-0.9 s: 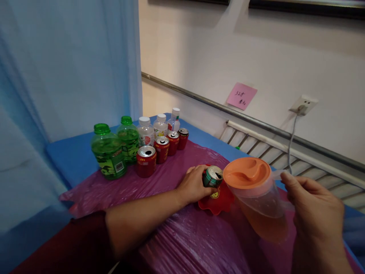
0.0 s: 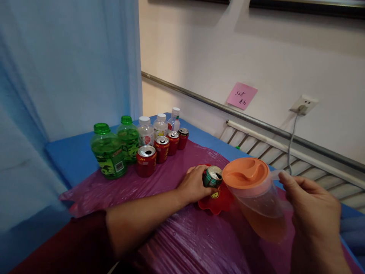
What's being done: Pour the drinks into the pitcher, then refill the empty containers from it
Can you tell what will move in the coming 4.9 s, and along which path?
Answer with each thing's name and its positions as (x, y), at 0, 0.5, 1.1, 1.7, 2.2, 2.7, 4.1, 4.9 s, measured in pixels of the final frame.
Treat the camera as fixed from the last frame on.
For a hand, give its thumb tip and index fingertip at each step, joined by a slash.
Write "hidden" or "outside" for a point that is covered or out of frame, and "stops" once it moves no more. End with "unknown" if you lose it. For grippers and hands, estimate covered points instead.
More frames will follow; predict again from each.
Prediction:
clear pitcher with orange lid: (255, 197) (256, 197) (256, 197) (255, 197) (256, 197) (256, 197) (257, 187) (261, 181)
left hand: (218, 192)/(213, 171) (217, 191)/(213, 171) (217, 191)/(212, 171) (217, 191)/(213, 171) (217, 191)/(213, 171) (217, 191)/(212, 170) (215, 188)/(211, 168) (212, 187)/(214, 167)
right hand: (278, 172)/(284, 182) (279, 172)/(283, 182) (279, 172)/(284, 183) (278, 172)/(283, 182) (277, 172)/(283, 182) (277, 171)/(283, 181) (293, 168)/(296, 184) (302, 168)/(295, 183)

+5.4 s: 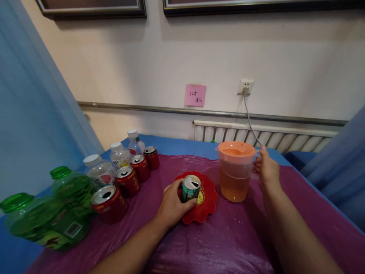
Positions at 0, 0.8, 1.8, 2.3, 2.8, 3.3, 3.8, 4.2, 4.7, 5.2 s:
clear pitcher with orange lid: (236, 171) (236, 172) (237, 172) (237, 172) (237, 172) (238, 172) (242, 173) (245, 174) (245, 173) (241, 171)
left hand: (195, 200)/(189, 182) (194, 201)/(189, 182) (194, 201)/(190, 183) (194, 201)/(190, 182) (194, 201)/(190, 183) (196, 202)/(191, 184) (197, 203)/(191, 185) (195, 203)/(191, 183) (196, 202)/(191, 183) (200, 207)/(195, 184)
right hand: (262, 147)/(258, 160) (263, 147)/(258, 160) (264, 147)/(259, 160) (264, 148)/(259, 160) (264, 148)/(258, 161) (265, 148)/(259, 161) (267, 153)/(261, 160) (271, 155)/(264, 161) (279, 156)/(274, 163) (198, 206)/(208, 181)

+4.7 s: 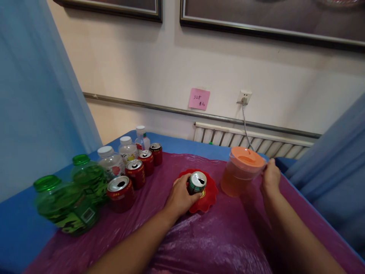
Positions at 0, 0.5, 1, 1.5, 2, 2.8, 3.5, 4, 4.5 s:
green drink can: (197, 184) (201, 186) (207, 190) (207, 186) (212, 186) (231, 196) (278, 182) (278, 168) (276, 168)
left hand: (201, 194)/(196, 177) (206, 197)/(201, 177) (207, 201)/(208, 180) (207, 202)/(207, 178) (206, 205)/(205, 178) (208, 204)/(205, 177) (204, 191)/(200, 174) (202, 186)/(199, 174) (200, 188)/(199, 176)
right hand: (271, 157)/(267, 163) (205, 195)/(212, 175) (204, 196)/(210, 181) (204, 192)/(211, 178) (209, 191)/(216, 178) (227, 202)/(235, 187) (274, 179)/(281, 177) (280, 163)/(284, 163) (277, 164)/(282, 164)

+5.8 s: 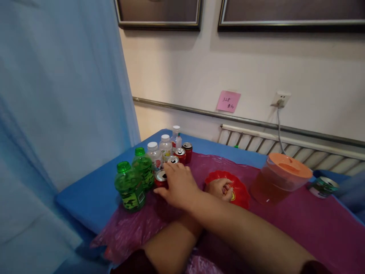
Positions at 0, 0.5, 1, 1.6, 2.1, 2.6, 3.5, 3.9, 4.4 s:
clear pitcher with orange lid: (278, 180) (278, 180) (278, 180) (278, 180) (278, 180) (278, 180) (275, 171) (275, 163) (272, 167)
red drink can: (161, 181) (158, 180) (237, 167) (226, 179) (222, 177) (220, 175) (221, 176) (222, 176) (224, 179)
left hand: (228, 190)/(232, 185) (227, 184)/(231, 180) (222, 169)/(219, 164) (233, 185)/(226, 165) (232, 184)/(224, 167) (229, 181)/(220, 165) (230, 184)/(222, 166) (229, 184)/(222, 167) (231, 187)/(225, 168)
right hand: (154, 190)/(161, 167) (159, 183)/(163, 169) (239, 167)/(256, 149) (230, 182)/(238, 163) (317, 163)/(322, 155) (312, 161)/(303, 169) (307, 157)/(306, 167) (315, 143)/(312, 158) (309, 146)/(305, 158)

